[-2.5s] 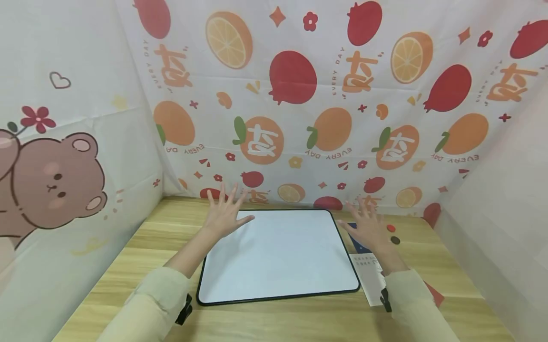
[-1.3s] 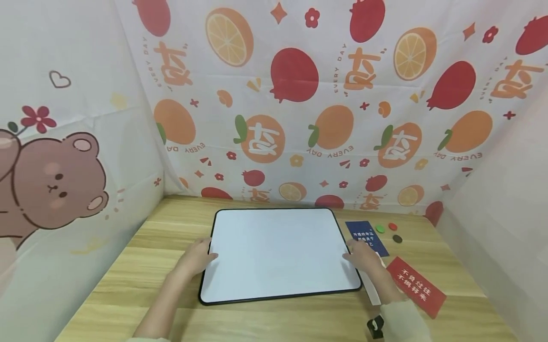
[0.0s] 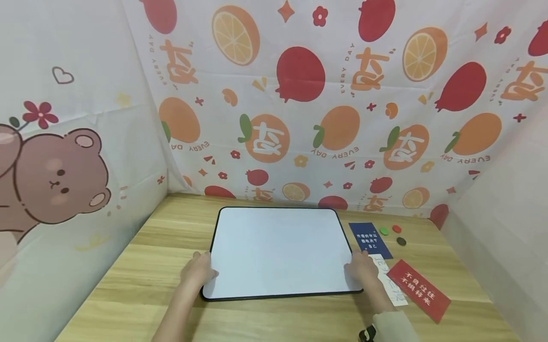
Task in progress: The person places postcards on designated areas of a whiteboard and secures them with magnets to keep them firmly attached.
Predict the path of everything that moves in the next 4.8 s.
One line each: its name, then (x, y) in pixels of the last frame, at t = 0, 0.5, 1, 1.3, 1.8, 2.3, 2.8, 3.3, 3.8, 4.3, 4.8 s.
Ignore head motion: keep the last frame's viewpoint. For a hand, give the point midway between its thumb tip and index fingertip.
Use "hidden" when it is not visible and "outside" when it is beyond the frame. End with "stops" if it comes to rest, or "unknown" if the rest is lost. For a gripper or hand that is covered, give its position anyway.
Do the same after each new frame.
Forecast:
left hand: (196, 267) (196, 261) (201, 264) (206, 275) (208, 272) (216, 272) (220, 271) (220, 270) (222, 270) (218, 256) (210, 254)
right hand: (339, 263) (337, 264) (334, 264) (333, 266) (334, 266) (322, 267) stops

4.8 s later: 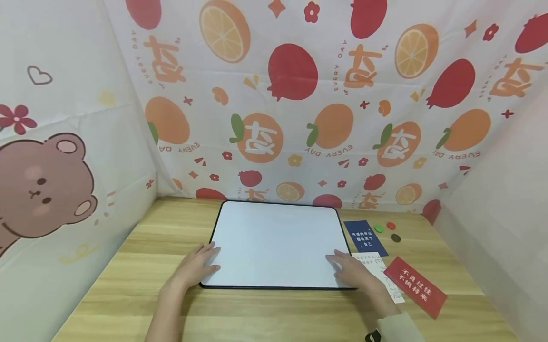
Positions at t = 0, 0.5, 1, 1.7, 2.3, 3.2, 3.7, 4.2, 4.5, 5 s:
right hand: (317, 267) (316, 267) (321, 264) (346, 260) (363, 256) (369, 262) stops

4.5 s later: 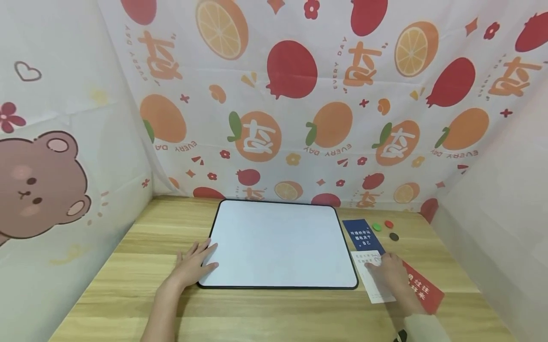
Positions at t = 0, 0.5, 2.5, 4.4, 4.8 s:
white postcard: (374, 276) (375, 276) (374, 280) (380, 273) (377, 266)
right hand: (364, 264) (364, 263) (361, 262) (373, 256) (372, 248)

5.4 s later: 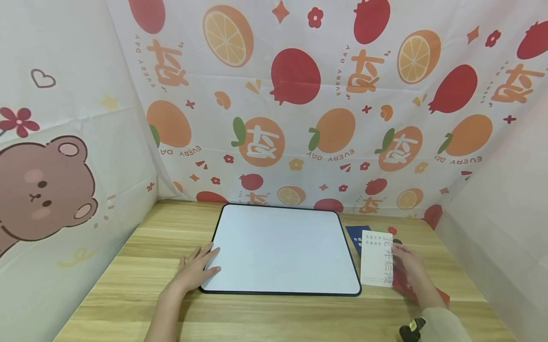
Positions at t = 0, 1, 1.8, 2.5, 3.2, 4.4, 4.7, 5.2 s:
white postcard: (377, 258) (377, 256) (375, 256) (372, 248) (356, 245) (341, 240) (338, 240) (330, 238)
right hand: (380, 247) (378, 247) (378, 251) (371, 243) (357, 241) (342, 235) (339, 235) (331, 233)

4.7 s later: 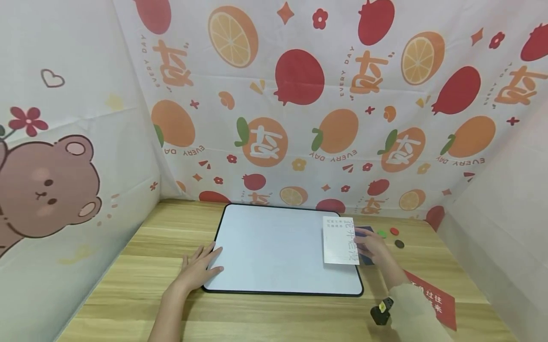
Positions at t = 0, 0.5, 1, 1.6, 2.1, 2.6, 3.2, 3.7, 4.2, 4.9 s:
white postcard: (340, 240) (332, 239) (328, 239) (326, 240) (323, 241) (319, 242) stops
right hand: (341, 235) (333, 234) (329, 233) (328, 234) (324, 235) (318, 237) (318, 241) stops

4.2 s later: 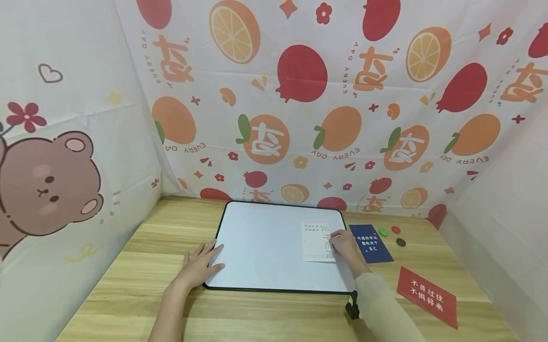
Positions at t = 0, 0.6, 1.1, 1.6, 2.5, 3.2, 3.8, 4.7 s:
right hand: (317, 240) (317, 240) (316, 240) (317, 241) (334, 227) (361, 223) (385, 238) (384, 249)

